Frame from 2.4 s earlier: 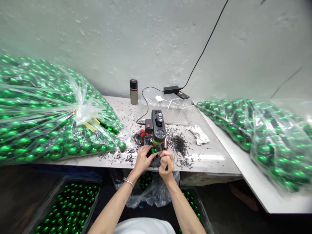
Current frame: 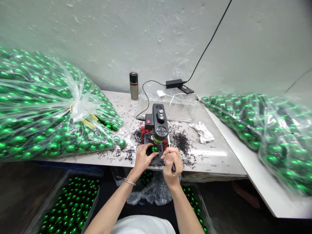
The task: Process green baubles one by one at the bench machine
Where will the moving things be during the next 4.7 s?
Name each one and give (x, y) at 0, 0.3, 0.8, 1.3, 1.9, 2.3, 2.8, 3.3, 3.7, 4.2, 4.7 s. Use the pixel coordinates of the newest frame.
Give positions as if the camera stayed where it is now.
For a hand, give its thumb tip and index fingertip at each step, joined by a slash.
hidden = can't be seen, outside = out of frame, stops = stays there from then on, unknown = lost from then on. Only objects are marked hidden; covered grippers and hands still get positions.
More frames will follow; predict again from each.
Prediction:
shiny green bauble: (155, 150) (155, 150) (155, 149) (151, 178) hidden hidden hidden hidden hidden hidden hidden
shiny green bauble: hidden hidden hidden hidden (116, 126) (134, 142) (151, 148) (154, 149) (154, 149) (154, 151) (138, 197)
left hand: (155, 151)/(153, 146) (155, 151)/(153, 146) (155, 151)/(153, 146) (153, 178)/(151, 168) (121, 127)/(120, 126) (137, 141)/(136, 138) (153, 151)/(151, 144) (156, 151)/(154, 145) (156, 151)/(154, 145) (156, 150)/(154, 144) (124, 138)/(125, 132)

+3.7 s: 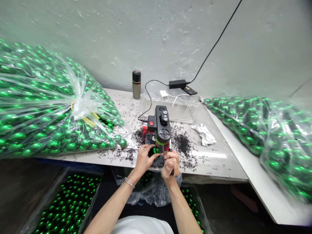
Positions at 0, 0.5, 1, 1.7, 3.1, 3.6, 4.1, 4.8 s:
drill press lever handle: (172, 169) (176, 167) (176, 164) (176, 167) (172, 169) (177, 167) (174, 167) (173, 168)
shiny green bauble: (156, 150) (155, 152) (138, 199) hidden hidden hidden hidden hidden
shiny green bauble: hidden hidden hidden (124, 137) (156, 149) (156, 151) (141, 190) hidden
left hand: (156, 152)/(155, 146) (157, 151)/(155, 145) (125, 137)/(126, 132) (130, 134)/(128, 132) (158, 152)/(156, 147) (157, 153)/(156, 146) (125, 141)/(128, 133) (119, 123)/(119, 119)
right hand: (170, 162)/(164, 165) (173, 157)/(167, 164) (174, 154)/(168, 160) (173, 156)/(167, 164) (170, 163)/(164, 166) (173, 157)/(167, 163) stops

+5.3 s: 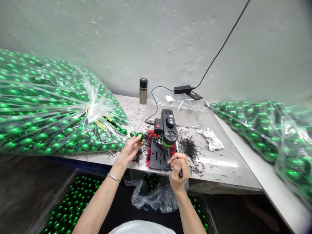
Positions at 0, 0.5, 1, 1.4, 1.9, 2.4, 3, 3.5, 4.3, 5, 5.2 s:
drill press lever handle: (180, 170) (180, 171) (179, 171) (178, 172) (182, 170) (182, 169) (181, 170) (181, 170) (187, 165) (182, 171) (178, 172)
shiny green bauble: (139, 136) (159, 149) (163, 152) (163, 152) (162, 154) (155, 197) hidden hidden hidden hidden hidden
shiny green bauble: hidden (137, 141) (137, 141) (137, 141) (137, 141) (137, 141) (144, 143) (151, 150) (160, 149) (162, 153) (163, 152)
left hand: (142, 136)/(140, 134) (161, 151)/(159, 147) (161, 156)/(162, 149) (163, 156)/(163, 150) (163, 156)/(162, 149) (143, 150)/(144, 144) (145, 142)/(146, 137) (150, 148)/(151, 149) (161, 152)/(157, 148) (161, 155)/(161, 149) (162, 156)/(162, 150)
right hand: (177, 160)/(171, 167) (177, 161)/(172, 168) (176, 163)/(171, 168) (176, 165)/(170, 169) (179, 160)/(173, 166) (179, 158)/(172, 165) (179, 159)/(172, 168) (178, 160)/(172, 167) (182, 152)/(176, 161) (178, 159)/(173, 166) (177, 163)/(171, 168)

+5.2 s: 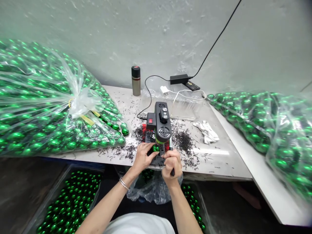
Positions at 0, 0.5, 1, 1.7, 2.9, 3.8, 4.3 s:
drill press lever handle: (172, 169) (171, 168) (182, 162) (175, 167) (178, 167) (169, 169) (178, 166)
shiny green bauble: (156, 148) (156, 148) (151, 158) hidden hidden hidden hidden
shiny green bauble: (125, 132) (125, 132) (125, 132) (126, 130) (155, 148) (156, 149) (151, 178)
left hand: (157, 150)/(156, 145) (157, 151)/(157, 145) (153, 160)/(154, 151) (132, 132)/(130, 131) (157, 150)/(156, 143) (158, 151)/(157, 145) (152, 174)/(152, 161)
right hand: (170, 160)/(164, 165) (169, 162)/(163, 165) (176, 151)/(170, 161) (172, 156)/(166, 164) (174, 154)/(168, 164) (167, 162)/(162, 165) (175, 154)/(169, 163)

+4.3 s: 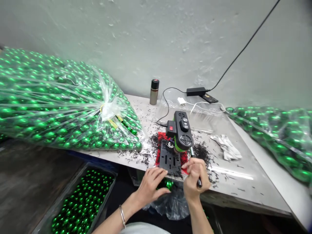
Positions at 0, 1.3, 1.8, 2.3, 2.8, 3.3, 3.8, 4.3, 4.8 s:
drill press lever handle: (198, 177) (195, 180) (194, 181) (189, 181) (202, 176) (196, 179) (195, 179) stops
shiny green bauble: hidden (168, 154) (171, 158) (171, 158) (169, 170) hidden hidden hidden hidden
shiny green bauble: hidden hidden hidden hidden hidden (138, 130) (145, 137) (167, 153) (171, 158)
left hand: (167, 183)/(168, 169) (169, 157)/(168, 150) (173, 160)/(172, 154) (173, 160)/(172, 154) (171, 175)/(171, 165) (139, 132)/(139, 130) (148, 136)/(147, 133) (169, 156)/(168, 150) (172, 160)/(171, 153)
right hand: (195, 165)/(188, 173) (191, 168)/(184, 174) (190, 170)/(183, 175) (187, 173)/(180, 175) (195, 163)/(189, 171) (193, 166)/(186, 174) (191, 167)/(184, 174) stops

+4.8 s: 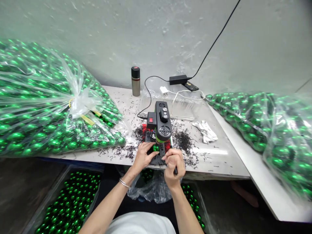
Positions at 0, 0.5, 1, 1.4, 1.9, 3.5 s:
drill press lever handle: (175, 168) (168, 167) (182, 162) (181, 163) (179, 165) (178, 161)
shiny green bauble: (156, 148) (156, 148) (155, 172) hidden hidden hidden
shiny green bauble: hidden hidden hidden hidden (117, 119) (140, 158)
left hand: (157, 150)/(156, 144) (158, 150)/(157, 144) (156, 176)/(157, 165) (118, 129)/(123, 131) (120, 122)/(119, 118) (138, 155)/(141, 157)
right hand: (171, 158)/(165, 164) (167, 161)/(162, 164) (175, 153)/(170, 161) (175, 154)/(168, 163) (173, 155)/(168, 163) (172, 153)/(167, 154)

